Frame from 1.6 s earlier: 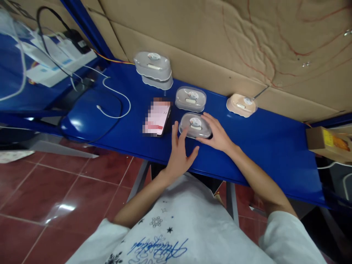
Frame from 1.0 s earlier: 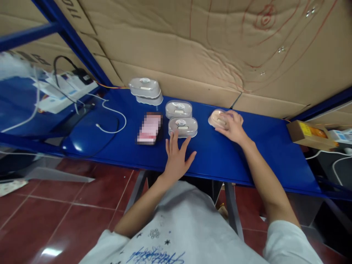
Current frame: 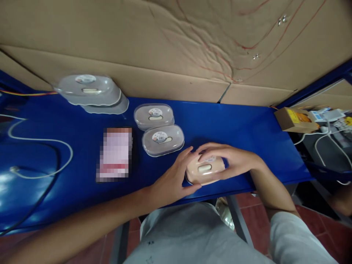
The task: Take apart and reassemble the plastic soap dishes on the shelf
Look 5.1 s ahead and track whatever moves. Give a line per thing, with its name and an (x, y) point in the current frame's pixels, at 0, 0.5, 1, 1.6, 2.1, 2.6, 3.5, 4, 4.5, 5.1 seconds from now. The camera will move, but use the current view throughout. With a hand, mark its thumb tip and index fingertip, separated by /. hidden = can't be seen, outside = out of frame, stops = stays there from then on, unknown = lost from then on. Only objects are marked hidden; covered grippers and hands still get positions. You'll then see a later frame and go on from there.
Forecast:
peach soap dish body: (205, 170) (202, 161) (201, 162) (203, 134) (202, 133) (202, 134) (191, 154) (191, 155) (190, 156) (188, 155)
clear lid of peach dish: (207, 164) (205, 131) (205, 115) (205, 115) (205, 115) (205, 115) (205, 115) (205, 115) (203, 124) (192, 155)
cream soap dish tray: (205, 169) (202, 160) (202, 163) (201, 166) (196, 161) (193, 161) (193, 155) stops
left hand: (198, 184)/(197, 153) (197, 177)/(192, 148) (197, 182)/(193, 147) (192, 182)/(196, 158) (193, 175)/(184, 144) (184, 170)/(193, 153) (176, 145)/(191, 147) (180, 148)/(192, 147) (181, 148)/(193, 147) (179, 146)/(192, 147)
right hand: (215, 180)/(200, 163) (207, 152)/(199, 134) (206, 175)/(194, 160) (204, 161)/(195, 141) (200, 184)/(188, 161) (207, 151)/(201, 139) (203, 169)/(194, 163) (200, 173)/(192, 171) (206, 139)/(203, 122) (202, 173)/(190, 147)

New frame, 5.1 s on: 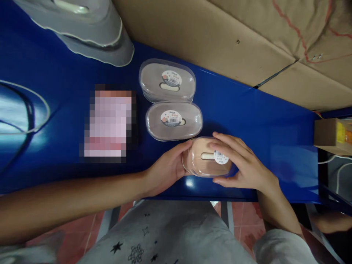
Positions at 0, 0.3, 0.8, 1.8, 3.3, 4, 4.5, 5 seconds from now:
peach soap dish body: (207, 158) (206, 156) (208, 156) (244, 95) stops
grey soap dish body: (174, 121) (174, 121) (174, 121) (200, 151) (204, 151) (210, 133) (213, 131) (213, 131)
clear lid of peach dish: (211, 156) (210, 155) (212, 155) (248, 92) stops
clear lid of grey dish: (174, 118) (174, 118) (174, 118) (200, 150) (211, 92) stops
left hand: (195, 140)/(209, 144) (194, 139)/(209, 141) (194, 137)/(208, 141) (198, 165)/(214, 152) (203, 171)/(209, 136) (201, 177)/(214, 171) (188, 134)/(195, 129) (188, 130)/(194, 131)
right hand: (214, 177)/(211, 145) (211, 176)/(211, 146) (212, 177)/(210, 143) (222, 160)/(225, 133) (206, 174)/(200, 154) (214, 158)/(209, 140) (203, 183)/(202, 184) (201, 178)/(198, 172)

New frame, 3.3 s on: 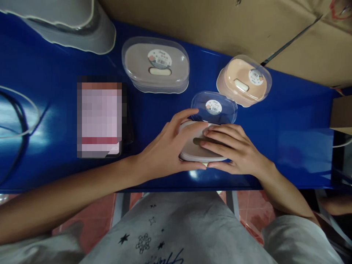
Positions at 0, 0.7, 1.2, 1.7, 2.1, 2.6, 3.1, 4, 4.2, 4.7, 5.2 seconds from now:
grey soap dish body: (202, 142) (207, 122) (210, 119) (210, 119) (210, 119) (207, 114) (198, 135) (199, 144) stops
clear lid of grey dish: (214, 109) (214, 109) (214, 109) (214, 109) (214, 109) (214, 109) (214, 109) (214, 109) (212, 88) (227, 116) (206, 143)
cream soap dish tray: hidden (200, 157) (197, 155) (199, 152) (205, 151) (201, 168) (198, 134) (200, 144) stops
left hand: (204, 163)/(208, 125) (202, 169)/(215, 162) (182, 125)/(190, 119) (182, 120)/(190, 121) (188, 121)/(199, 140) (205, 143)/(212, 161) (180, 107)/(203, 113) (194, 124)/(206, 133) (195, 125)/(208, 135) (194, 120)/(207, 132) (192, 118)/(210, 127)
right hand: (208, 166)/(199, 146) (216, 148)/(209, 129) (204, 174)/(204, 175) (203, 169)/(200, 164) (212, 170)/(207, 171) (214, 137)/(207, 123) (211, 152)/(201, 151) (224, 128)/(217, 99) (222, 127)/(221, 97) (222, 132)/(230, 99) (204, 172)/(204, 138)

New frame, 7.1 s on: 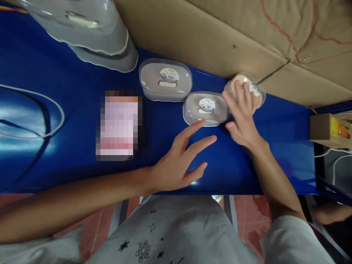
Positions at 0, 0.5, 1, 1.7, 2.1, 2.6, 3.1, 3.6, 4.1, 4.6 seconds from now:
peach soap dish body: (245, 94) (238, 133) (213, 160) (211, 153) (214, 148) (220, 135) (225, 134) (225, 134) (208, 153) (207, 152)
clear lid of peach dish: (248, 91) (241, 133) (239, 141) (241, 115) stops
cream soap dish tray: hidden hidden (212, 158) (210, 162) (209, 164) (211, 163) (207, 163) (206, 163) (203, 155) (208, 153)
left hand: (204, 164)/(218, 139) (206, 166)/(214, 147) (203, 173)/(218, 145) (212, 175)/(214, 134) (204, 170)/(215, 138) (194, 170)/(217, 150) (199, 142)/(200, 136) (204, 147)/(213, 153) (196, 134)/(212, 141) (204, 145)/(213, 140)
right hand: (222, 122)/(223, 94) (230, 147)/(241, 131) (232, 152)/(238, 136) (212, 173)/(205, 153) (219, 168)/(214, 148) (218, 159)/(215, 141) (209, 181)/(210, 178) (229, 156)/(225, 145) (220, 173)/(211, 169) (218, 176)/(210, 165)

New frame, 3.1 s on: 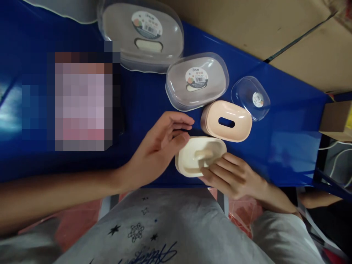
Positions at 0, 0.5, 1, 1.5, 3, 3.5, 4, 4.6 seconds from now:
peach soap dish body: (227, 122) (227, 122) (202, 147) (200, 146) (193, 137) (200, 140) (228, 115) (253, 93)
grey soap dish body: (197, 82) (197, 82) (197, 82) (197, 82) (197, 82) (197, 82) (197, 82) (198, 112)
clear lid of peach dish: (251, 98) (251, 98) (251, 98) (251, 98) (200, 136) (206, 138) (233, 113) (259, 89)
clear lid of grey dish: (197, 78) (197, 78) (197, 78) (197, 78) (197, 78) (197, 78) (197, 78) (199, 108)
cream soap dish tray: (200, 156) (199, 157) (196, 147) (202, 145) (199, 135) (205, 139) hidden hidden
left hand: (190, 132)/(193, 123) (198, 138)/(209, 145) (188, 120)/(209, 130) (197, 136)/(210, 129) (188, 113)/(210, 117) (185, 110)/(207, 122) (198, 151)/(195, 150) (186, 132)/(191, 112)
right hand: (202, 174)/(204, 171) (228, 149)/(225, 135) (215, 168)/(205, 165) (213, 172)/(204, 160) (210, 159)/(215, 139) (212, 163)/(215, 150) unknown

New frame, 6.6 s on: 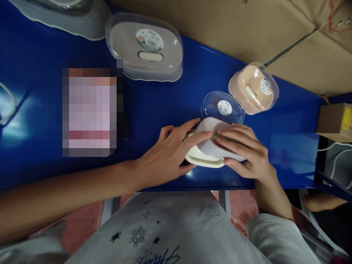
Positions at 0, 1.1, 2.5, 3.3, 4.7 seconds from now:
grey soap dish body: (219, 139) (222, 124) (204, 135) (202, 143) (211, 149)
clear lid of grey dish: (223, 109) (223, 109) (229, 106) (210, 143) (218, 156)
cream soap dish tray: (203, 154) (205, 156) (204, 136) (205, 143) hidden
left hand: (193, 159)/(209, 132) (193, 168)/(213, 139) (194, 131)/(199, 124) (192, 128)/(202, 128) (202, 161)/(222, 134)
right hand: (220, 162)/(215, 143) (218, 145)/(218, 136) (229, 127)/(237, 105) (205, 167)/(214, 136) (208, 166)/(218, 164)

